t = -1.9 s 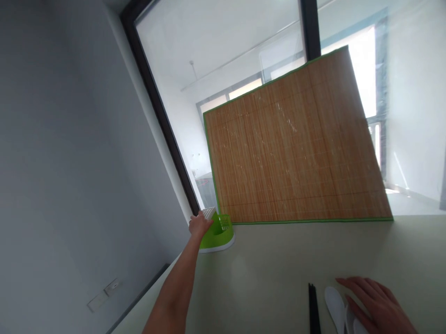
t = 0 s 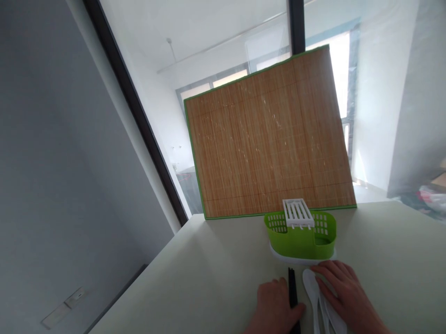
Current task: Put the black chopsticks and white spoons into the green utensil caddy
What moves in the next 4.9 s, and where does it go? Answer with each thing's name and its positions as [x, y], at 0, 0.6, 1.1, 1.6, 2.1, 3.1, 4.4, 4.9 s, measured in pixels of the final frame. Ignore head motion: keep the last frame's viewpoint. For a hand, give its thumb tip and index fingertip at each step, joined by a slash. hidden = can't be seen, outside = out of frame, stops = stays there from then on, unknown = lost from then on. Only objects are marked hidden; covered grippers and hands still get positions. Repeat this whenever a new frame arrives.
pair of black chopsticks: hidden [294, 289] [278, 281] [272, 270] [279, 271] [278, 213] stops
left hand: [300, 303]/[286, 291] [291, 305]/[291, 302] [278, 271]/[284, 286] [269, 253]/[271, 262] [280, 268]/[281, 265] [279, 203]/[277, 201] [273, 264]/[274, 259] [291, 307]/[292, 305]
right hand: [318, 281]/[311, 269] [315, 289]/[306, 275] [313, 290]/[305, 278] [278, 298]/[274, 283] [278, 287]/[275, 289] [286, 294]/[283, 302] [292, 286]/[288, 287] [293, 286]/[288, 283]

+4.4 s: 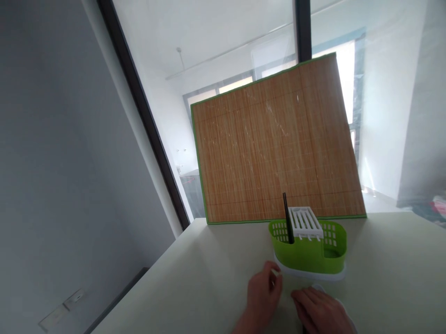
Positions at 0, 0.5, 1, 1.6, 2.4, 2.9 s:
pair of black chopsticks: hidden hidden [274, 298] [279, 283] [287, 287] [280, 278]
left hand: [279, 276]/[280, 272] [298, 326]/[299, 323] [277, 290]/[280, 301] [282, 279]/[287, 287] [287, 289]/[289, 285] [278, 269]/[281, 267]
right hand: [299, 303]/[295, 304] [300, 302]/[294, 299] [298, 301]/[295, 299] [288, 318]/[281, 305] [292, 320]/[291, 327] [292, 316]/[291, 322]

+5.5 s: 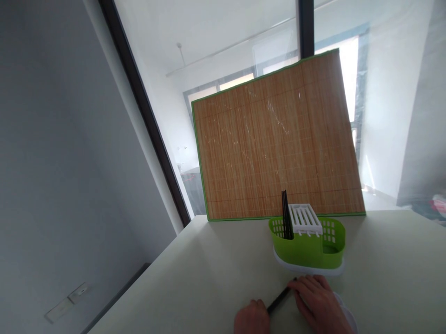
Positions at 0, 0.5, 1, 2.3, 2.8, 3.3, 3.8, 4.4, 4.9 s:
pair of black chopsticks: [276, 302] [285, 262] [284, 275] [272, 202] [282, 216] stops
white plastic spoon: [318, 289] [318, 289] [318, 289] [318, 289] [318, 289] [318, 297] [318, 304] [299, 287] [274, 258]
left hand: [255, 317]/[260, 313] [284, 287]/[291, 277] [286, 268]/[286, 261] [271, 192]/[270, 190] [283, 208]/[283, 210] [268, 210]/[268, 208] [295, 279]/[299, 275] [295, 282]/[296, 279] [266, 246]/[265, 253]
right hand: [298, 293]/[288, 286] [284, 315]/[281, 305] [292, 312]/[291, 315] [296, 306]/[283, 287] [295, 304]/[284, 298] [304, 286]/[295, 282] [316, 280]/[320, 289] [308, 279]/[301, 266] [298, 285]/[291, 270]

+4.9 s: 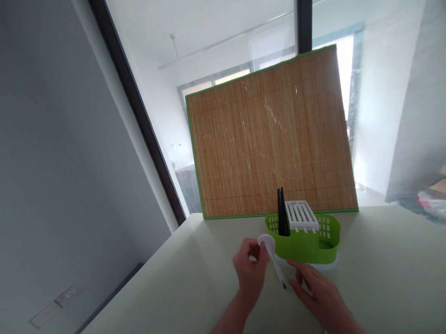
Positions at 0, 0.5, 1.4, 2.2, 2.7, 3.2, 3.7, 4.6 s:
white plastic spoon: [272, 256] [272, 205] [275, 217] stops
white plastic spoon: [335, 300] [335, 300] [335, 300] [327, 310] [322, 303] [299, 288] [295, 292] [267, 202]
left hand: [263, 243]/[262, 251] [266, 198]/[264, 201] [271, 217]/[269, 216] [261, 252]/[263, 248] [263, 255]/[266, 251] [298, 289]/[299, 277] [296, 284]/[294, 292] [263, 198]/[262, 202]
right hand: [295, 281]/[288, 266] [292, 304]/[291, 312] [292, 305]/[292, 313] [331, 290]/[327, 294] [323, 279]/[322, 285] [312, 275]/[301, 261] [309, 287]/[297, 271] [334, 279]/[330, 272]

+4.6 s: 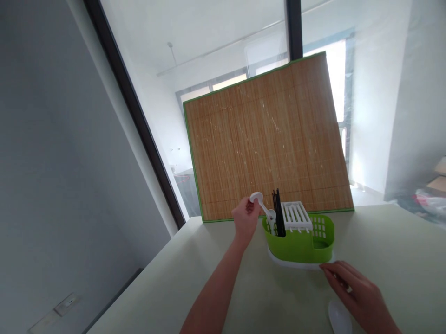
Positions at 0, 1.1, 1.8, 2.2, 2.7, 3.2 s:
white plastic spoon: [261, 204] [271, 218] stops
white plastic spoon: [340, 318] [340, 318] [331, 314] [317, 303] [287, 267] [265, 206]
left hand: [257, 200]/[257, 204] [265, 226]/[264, 227] [316, 310]/[316, 306] [310, 300]/[311, 305] [277, 249]/[277, 258] [260, 201]/[259, 205]
right hand: [328, 278]/[324, 271] [336, 273]/[335, 275] [328, 295]/[332, 304] [318, 286]/[310, 280] [317, 289]/[310, 276] [315, 290]/[308, 286]

